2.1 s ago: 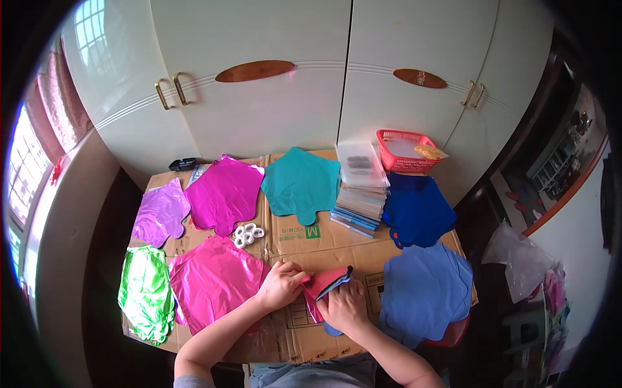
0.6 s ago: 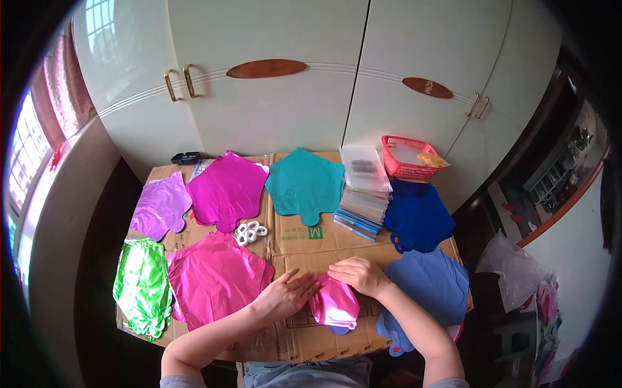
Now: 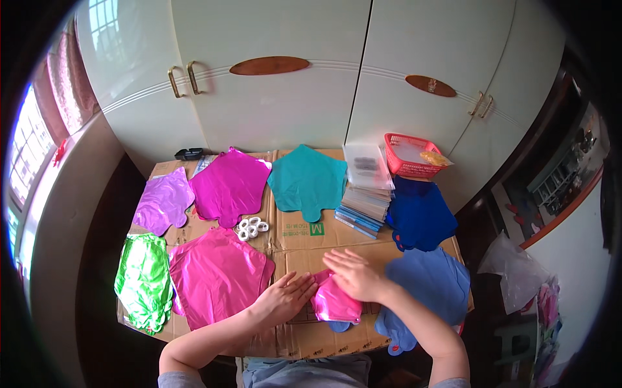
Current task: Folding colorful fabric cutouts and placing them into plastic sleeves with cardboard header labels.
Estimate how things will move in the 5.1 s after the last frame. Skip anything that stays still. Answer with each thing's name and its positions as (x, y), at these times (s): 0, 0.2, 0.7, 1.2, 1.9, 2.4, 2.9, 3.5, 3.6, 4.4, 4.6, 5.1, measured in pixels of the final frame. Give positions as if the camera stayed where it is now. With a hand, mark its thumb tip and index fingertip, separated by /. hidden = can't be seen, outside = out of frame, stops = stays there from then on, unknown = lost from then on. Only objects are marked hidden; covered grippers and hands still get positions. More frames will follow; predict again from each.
folded pink and blue foil cutout bundle: (336, 301) (334, 302) (330, 304) (329, 304) (328, 304) (331, 304) (329, 304) (328, 305) (327, 305) (324, 321) (321, 343) (318, 321)
left hand: (301, 302)/(315, 283) (300, 302)/(315, 283) (289, 298)/(300, 286) (289, 297)/(300, 286) (285, 295)/(287, 274) (304, 311)/(302, 281) (308, 329)/(315, 298) (300, 320)/(318, 310) (303, 319)/(318, 310) (309, 350)/(307, 336) (302, 364)/(303, 357) (295, 321)/(295, 319)
right hand: (332, 279)/(324, 258) (319, 298)/(317, 268) (318, 300)/(314, 272) unknown

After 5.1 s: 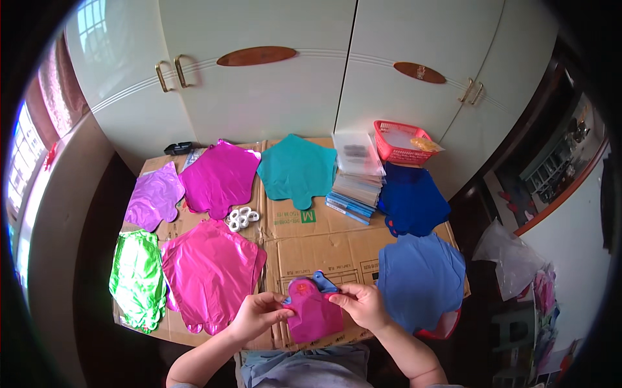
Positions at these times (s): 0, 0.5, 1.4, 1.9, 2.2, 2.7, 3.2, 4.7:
folded pink and blue foil cutout bundle: (313, 310) (310, 295) (320, 285) (320, 285) (322, 288) (324, 292) (318, 294) (320, 296)
left hand: (289, 311)/(290, 309) (289, 297)/(290, 295) (298, 280)/(295, 274) (297, 281)/(292, 277) (297, 284)/(294, 277) (297, 300)/(299, 294) (293, 291)/(297, 280) (322, 325)/(313, 290)
right hand: (329, 297)/(329, 292) (330, 285)/(330, 282) (327, 266)/(327, 259) (332, 266)/(329, 260) (334, 266)/(330, 263) (331, 272)/(329, 269) (328, 285)/(323, 275) (325, 290)/(325, 276)

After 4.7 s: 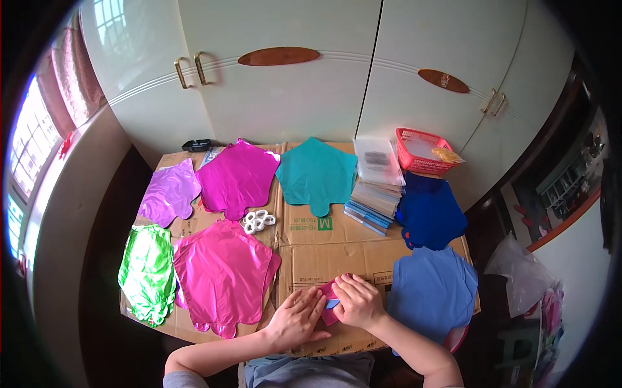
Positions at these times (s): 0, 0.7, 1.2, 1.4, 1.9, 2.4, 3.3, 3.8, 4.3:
folded pink and blue foil cutout bundle: (330, 304) (330, 304) (333, 321) (329, 332) (330, 333) (346, 349) (322, 290) stops
cardboard backing card with blue label: hidden hidden hidden hidden (366, 218) (350, 254) (328, 283) stops
left hand: (330, 333)/(324, 298) (322, 333)/(321, 302) (339, 250)/(349, 236) (356, 230)/(363, 222) (367, 223)/(363, 223) (321, 277)/(329, 273) (299, 326)/(304, 302) (305, 331)/(312, 303) (305, 336)/(315, 305)
right hand: (336, 298)/(338, 284) (333, 311)/(330, 286) (325, 348)/(334, 304) (324, 360)/(332, 315) (325, 359)/(331, 316) (352, 352)/(345, 341) (318, 286)/(317, 276) (318, 287)/(329, 275) (337, 305)/(323, 272)

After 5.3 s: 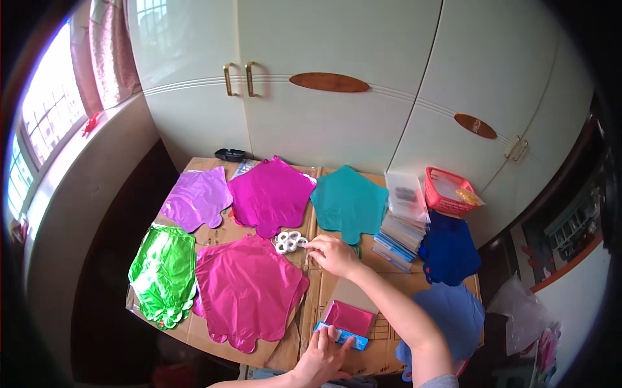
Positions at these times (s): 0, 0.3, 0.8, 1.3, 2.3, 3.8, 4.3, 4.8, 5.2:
small white ribbon roll: (302, 242) (304, 241) (358, 300) (359, 309) hidden hidden hidden hidden hidden
clear plastic sleeve: hidden hidden hidden hidden hidden hidden (407, 201) (408, 261) (400, 300)
left hand: (348, 374)/(354, 337) (348, 372)/(354, 336) (350, 374)/(355, 338) (349, 374)/(354, 340) (348, 374)/(354, 339) (337, 353)/(348, 338) (340, 350)/(353, 337) (338, 349)/(351, 333) (331, 338)/(347, 324)
right hand: (310, 253)/(307, 247) (305, 241)/(308, 237) (363, 301)/(369, 290) (358, 313)/(356, 300) (353, 321)/(352, 317) (325, 298)/(324, 277) (399, 229)/(402, 212) (392, 279)/(395, 278) (385, 317)/(389, 305)

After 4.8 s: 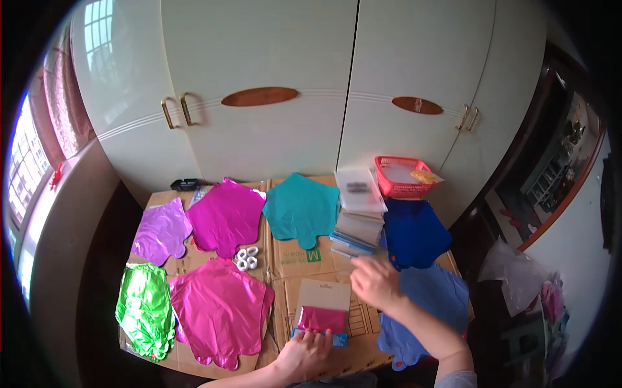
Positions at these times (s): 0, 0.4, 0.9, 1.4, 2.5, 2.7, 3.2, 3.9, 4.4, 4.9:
folded pink and blue foil cutout bundle: (322, 320) (313, 314) (310, 331) (312, 333) (319, 335) (321, 333) (319, 328) (321, 324) (317, 316) (316, 286)
cardboard backing card with blue label: (322, 311) (315, 305) (314, 322) (315, 325) (322, 327) (324, 325) (324, 320) (326, 314) (320, 309) (318, 274)
clear plastic sleeve: (367, 254) (370, 293) (372, 292) (374, 294) (346, 295) (346, 288) (335, 294) (338, 286) (325, 284) (317, 256)
left hand: (319, 352)/(327, 335) (309, 343)/(320, 326) (298, 359)/(314, 344) (299, 360)/(313, 348) (308, 362)/(323, 349) (309, 359)/(324, 347) (311, 355)/(325, 343) (311, 348)/(327, 337) (310, 342)/(326, 330) (306, 315)/(323, 302)
right hand: (355, 275)/(358, 273) (358, 313)/(360, 300) (364, 313)/(361, 303) (362, 308)/(362, 307) (335, 319)/(335, 319) (337, 318)/(337, 317) (340, 321)/(342, 322) (318, 308)/(320, 309) (330, 300)/(332, 292) (334, 314)/(324, 298)

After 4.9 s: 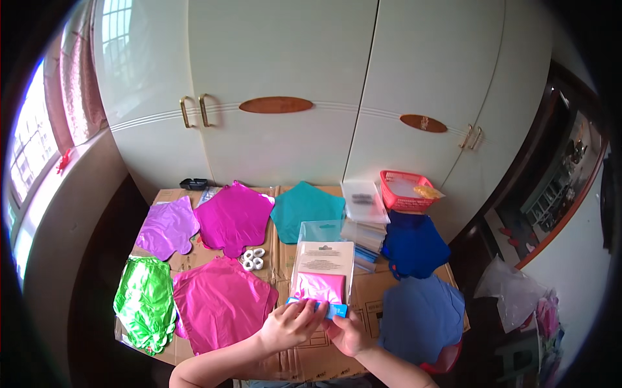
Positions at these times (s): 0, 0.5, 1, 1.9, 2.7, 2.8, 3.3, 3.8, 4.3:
folded pink and blue foil cutout bundle: (320, 288) (308, 218) (299, 219) (293, 225) stops
cardboard backing card with blue label: (322, 277) (309, 203) (297, 202) (292, 207) (293, 207) (290, 207) (288, 206) (294, 203) (294, 204)
clear plastic sleeve: (323, 260) (308, 185) (295, 186) (292, 196) (292, 198) (289, 198) (288, 201) (293, 199) (294, 202)
left hand: (309, 316)/(326, 303) (288, 251)/(291, 234) (269, 238)/(276, 239) (270, 242)/(275, 240) (280, 248)/(279, 243) (280, 248)/(278, 242) (279, 248)/(277, 244) (275, 243)/(276, 242) (275, 245)/(277, 242)
right hand: (336, 316)/(326, 301) (329, 240)/(322, 225) (321, 242)/(311, 225) (314, 242)/(308, 236) (313, 242)/(310, 238) (310, 243)/(309, 240) (308, 245)/(306, 238) (308, 243)/(307, 236) (309, 244)/(310, 234)

